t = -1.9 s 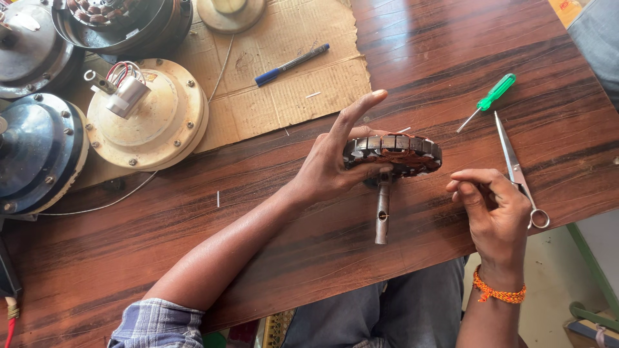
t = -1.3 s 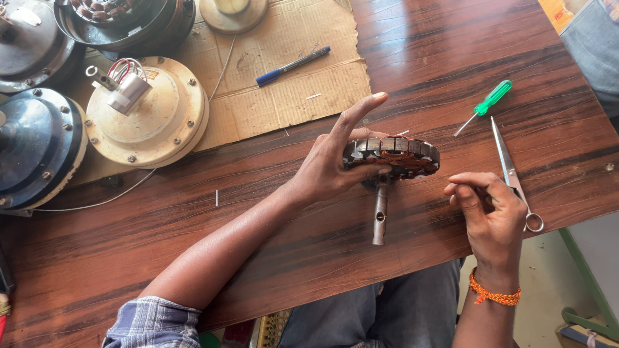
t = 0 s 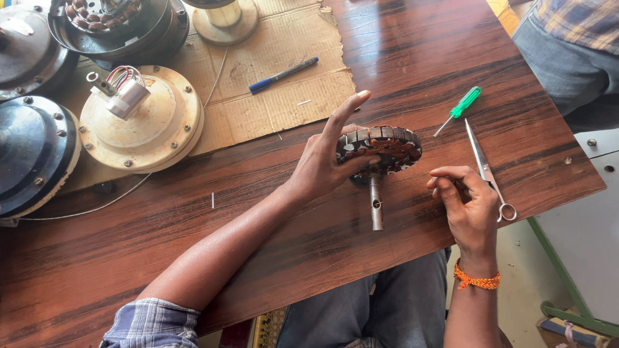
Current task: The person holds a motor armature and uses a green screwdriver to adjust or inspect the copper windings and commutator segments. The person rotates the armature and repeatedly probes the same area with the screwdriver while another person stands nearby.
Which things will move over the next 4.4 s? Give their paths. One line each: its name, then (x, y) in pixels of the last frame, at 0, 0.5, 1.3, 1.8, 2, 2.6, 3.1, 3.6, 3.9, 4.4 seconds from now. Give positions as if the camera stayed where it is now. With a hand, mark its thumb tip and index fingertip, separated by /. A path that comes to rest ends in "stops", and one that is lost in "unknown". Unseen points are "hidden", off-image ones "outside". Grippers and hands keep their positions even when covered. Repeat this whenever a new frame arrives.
motor armature with copper windings and shaft: (379, 152) (369, 160) (378, 159) (371, 173) (362, 186) (356, 196) (347, 194) (341, 193) stops
blue-capped pen: (283, 74) (283, 74) (283, 74) (283, 74) (283, 74) (283, 74) (283, 74) (283, 74) (237, 84) (237, 85)
left hand: (376, 165)/(360, 95) (364, 170)/(346, 108) (375, 170)/(363, 105) (370, 187)/(363, 128) (358, 195)/(371, 161) (346, 203)/(363, 189) (338, 230)/(343, 183) (249, 99)/(232, 70) (227, 105)/(217, 85) (254, 122)/(268, 131)
right hand: (438, 179)/(435, 175) (423, 184)/(421, 179) (438, 185)/(431, 179) (433, 187)/(426, 181) (428, 187)/(421, 182) (432, 194)/(427, 189) (424, 198)/(420, 197) (422, 191)/(416, 189) (424, 194)/(420, 194) (423, 195)/(419, 194)

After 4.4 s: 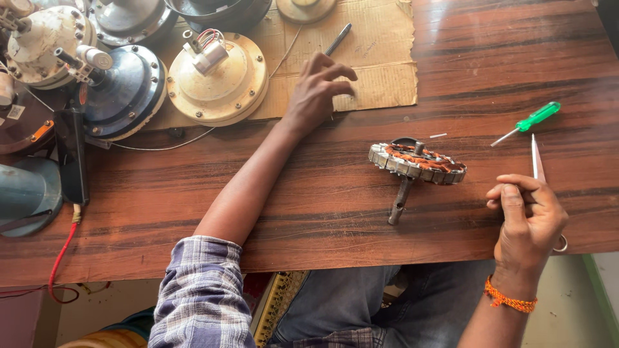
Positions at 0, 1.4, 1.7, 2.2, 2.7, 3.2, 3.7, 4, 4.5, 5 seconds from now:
motor armature with copper windings and shaft: (415, 165) (409, 174) (409, 179) (409, 179) (412, 175) (413, 173) (411, 175) (411, 174) (417, 179) (418, 183)
blue-capped pen: (334, 45) (315, 48) stops
left hand: (341, 84)/(353, 95) (404, 201)/(433, 173) (411, 208)/(432, 170) (428, 207)/(434, 177) (428, 195)/(437, 170) (413, 197)/(440, 169) (411, 192)/(435, 168) (411, 192)/(435, 160) (422, 190)/(437, 155) (420, 192)/(434, 166)
right hand: (508, 183)/(502, 182) (495, 183)/(489, 177) (489, 186)/(484, 181) (487, 192)/(481, 187) (488, 187)/(482, 181) (438, 216)/(449, 202) (418, 205)/(415, 188) (427, 202)/(417, 186) (441, 188)/(426, 192) (448, 194)/(431, 191)

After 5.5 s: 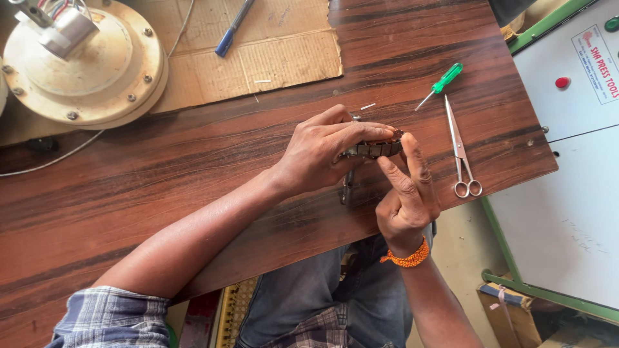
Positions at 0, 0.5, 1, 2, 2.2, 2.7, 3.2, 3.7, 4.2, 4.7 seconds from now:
green-handled screwdriver: (439, 86) (439, 86) (434, 78) (529, 123) (472, 147) (450, 151) (431, 143) (425, 119) (442, 121) (443, 124)
left hand: (370, 163)/(391, 130) (369, 158)/(381, 128) (381, 171)/(377, 99) (383, 159)/(373, 105) (377, 155)/(380, 122) (380, 162)/(380, 124) (377, 160)/(371, 132) (374, 158)/(371, 123) (376, 161)/(384, 125) (373, 161)/(385, 125)
right hand: (405, 176)/(385, 154) (407, 165)/(388, 154) (410, 74)/(442, 46) (489, 131)/(515, 107) (438, 136)/(473, 125) (420, 141)/(450, 133) (403, 136)/(421, 123) (397, 122)/(416, 106) (404, 126)/(423, 111) (406, 126)/(425, 113)

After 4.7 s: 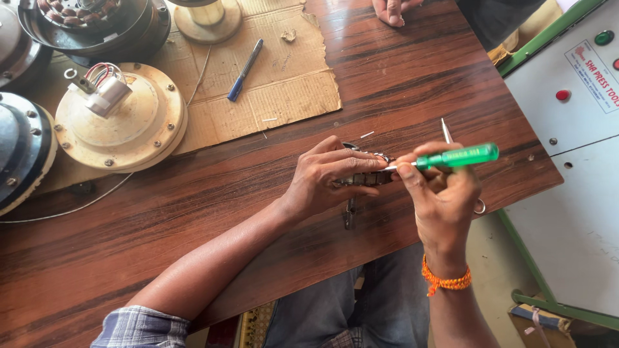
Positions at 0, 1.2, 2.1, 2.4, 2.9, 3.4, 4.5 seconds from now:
motor armature with copper windings and shaft: (360, 178) (365, 176) (366, 172) (366, 173) (365, 170) (353, 155) (353, 155)
green-handled screwdriver: (435, 160) (448, 209) (409, 223) (421, 219) (442, 201) (437, 132) (398, 138)
left hand: (375, 196)/(383, 163) (376, 193)/(387, 166) (375, 191)/(386, 163) (377, 191)/(386, 163) (373, 185)/(385, 159) (289, 103)/(297, 86) (273, 96)/(293, 90)
right hand: (402, 163)/(419, 150) (416, 198)/(434, 191) (384, 197)/(395, 197) (390, 196)/(404, 196) (412, 193)/(424, 188) (416, 143)/(419, 137) (395, 149)/(402, 139)

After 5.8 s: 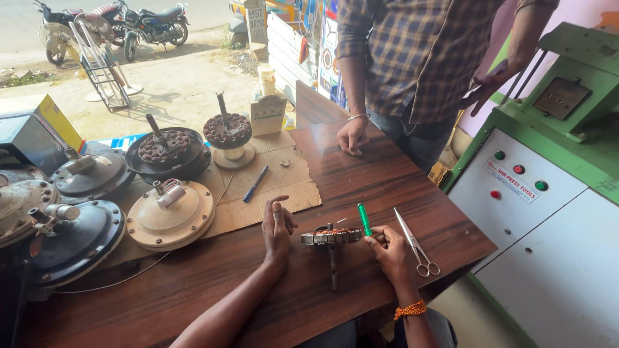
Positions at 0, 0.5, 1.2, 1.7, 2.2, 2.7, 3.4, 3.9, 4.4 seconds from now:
left hand: (276, 201)/(288, 196) (274, 201)/(286, 195) (268, 206)/(280, 197) (278, 203)/(286, 195) (275, 200)/(282, 190) (275, 202)/(283, 193) (275, 206)/(284, 198) (276, 209)/(285, 200) (285, 212)/(290, 202)
right hand: (366, 236)/(370, 230) (365, 234)/(369, 227) (364, 236)/(371, 229) (368, 233)/(373, 226) (366, 233)/(372, 226) (371, 236)/(377, 229) (375, 244)/(380, 237) stops

